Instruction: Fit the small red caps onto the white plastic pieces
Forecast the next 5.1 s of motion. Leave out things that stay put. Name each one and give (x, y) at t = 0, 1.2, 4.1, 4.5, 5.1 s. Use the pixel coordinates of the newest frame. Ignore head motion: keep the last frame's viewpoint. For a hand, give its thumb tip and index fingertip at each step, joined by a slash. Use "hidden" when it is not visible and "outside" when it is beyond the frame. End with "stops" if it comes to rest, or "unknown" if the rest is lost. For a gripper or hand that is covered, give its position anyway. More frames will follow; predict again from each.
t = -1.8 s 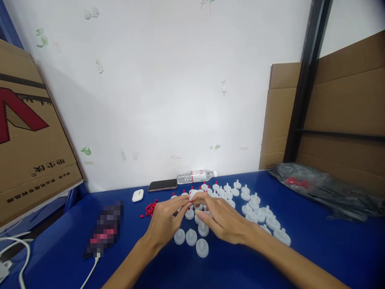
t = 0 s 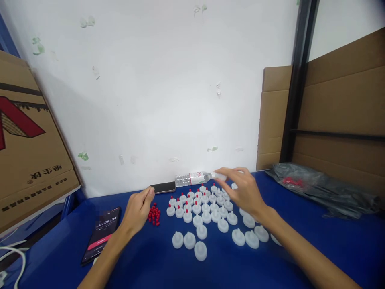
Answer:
white plastic nozzle piece: (220, 177) (215, 190) hidden hidden hidden
white plastic nozzle piece: hidden hidden hidden (209, 177) (204, 200)
left hand: (155, 190)/(151, 204) (150, 204)/(152, 206) unknown
right hand: (218, 181)/(214, 173) (222, 189)/(225, 190) (212, 182)/(208, 180) (212, 182)/(204, 177) (203, 204)/(194, 189)

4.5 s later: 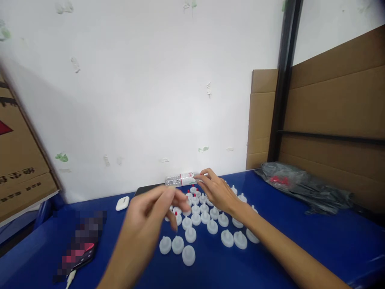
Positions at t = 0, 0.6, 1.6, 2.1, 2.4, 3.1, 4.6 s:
white plastic nozzle piece: (198, 178) (192, 203) (203, 187) (202, 190) hidden hidden hidden
right hand: (200, 184)/(193, 179) (191, 207)/(181, 192) (201, 183)/(201, 185) (205, 185)/(203, 189) (198, 185)/(196, 186) (195, 182)/(193, 183) (197, 181)/(196, 181)

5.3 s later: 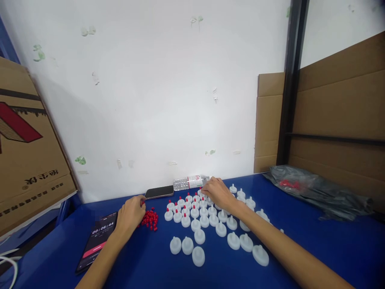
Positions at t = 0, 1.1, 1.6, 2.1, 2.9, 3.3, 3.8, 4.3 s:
left hand: (142, 204)/(144, 200) (170, 203)/(174, 197) (172, 200)/(168, 218) (144, 197)/(142, 205) (141, 210)/(142, 212) (144, 197)/(141, 208) (166, 198)/(166, 199) (178, 205)/(179, 207)
right hand: (202, 190)/(204, 196) (190, 205)/(190, 204) (197, 197)/(194, 201) (214, 184)/(215, 191) (204, 200)/(201, 200) (204, 203)/(202, 203) (197, 194)/(193, 192) (191, 209)/(174, 200)

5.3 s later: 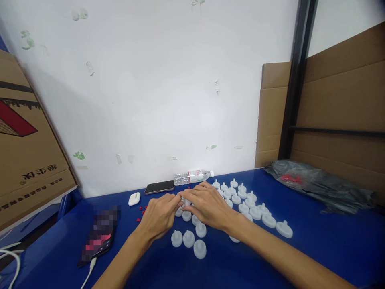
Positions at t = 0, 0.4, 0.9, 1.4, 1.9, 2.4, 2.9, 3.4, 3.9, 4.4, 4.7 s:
white plastic nozzle piece: (186, 202) (205, 181) (205, 192) hidden hidden hidden hidden hidden hidden hidden hidden
left hand: (178, 201)/(177, 206) (142, 191)/(140, 199) (131, 205)/(136, 201) (135, 204)/(138, 204) (143, 207)/(147, 209) (139, 203)/(145, 202) (177, 203)/(180, 202) (178, 203)/(174, 217) (144, 188)/(145, 195) (147, 196)/(149, 195) (145, 200)/(149, 198)
right hand: (186, 205)/(180, 195) (205, 181)/(201, 178) (204, 188)/(205, 189) (207, 194)/(206, 199) (204, 193)/(203, 196) (195, 201)/(194, 204) (190, 206)/(187, 209) (183, 211)/(184, 215) (195, 195)/(191, 194) (195, 201)/(195, 205) (196, 193)/(196, 197)

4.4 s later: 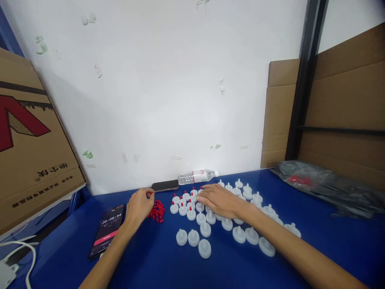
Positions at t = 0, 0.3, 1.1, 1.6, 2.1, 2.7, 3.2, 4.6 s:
left hand: (152, 194)/(154, 193) (151, 198)/(155, 196) (155, 192)/(154, 202) (170, 192)/(171, 193) (187, 206)/(185, 213) (188, 204)/(186, 209) (178, 191)/(175, 207) (148, 192)/(146, 198)
right hand: (200, 200)/(200, 204) (201, 192)/(201, 196) (202, 192)/(198, 188) (200, 192)/(196, 190) (190, 211)/(188, 205) (192, 205)/(194, 207) (204, 188)/(197, 195) (205, 201)/(197, 185)

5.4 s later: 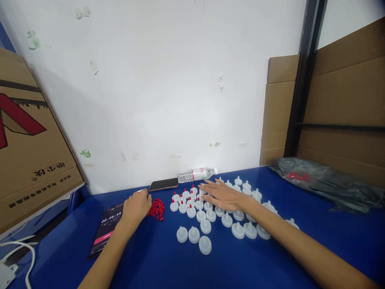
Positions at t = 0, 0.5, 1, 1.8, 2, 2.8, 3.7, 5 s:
white plastic nozzle piece: hidden hidden hidden (202, 215) (199, 210) hidden (188, 202) hidden
left hand: (149, 195)/(147, 199) (143, 200)/(147, 200) (149, 200)/(150, 200) (155, 188)/(153, 196) (157, 186)/(155, 196) (162, 187)/(160, 198) (185, 195)/(180, 209) (152, 192)/(154, 192)
right hand: (204, 198)/(197, 186) (201, 189)/(198, 189) (199, 206)/(198, 203) (195, 214)/(198, 208) (197, 210)/(201, 207) (192, 219)/(188, 217) (189, 210)/(193, 209) (191, 205)/(192, 206)

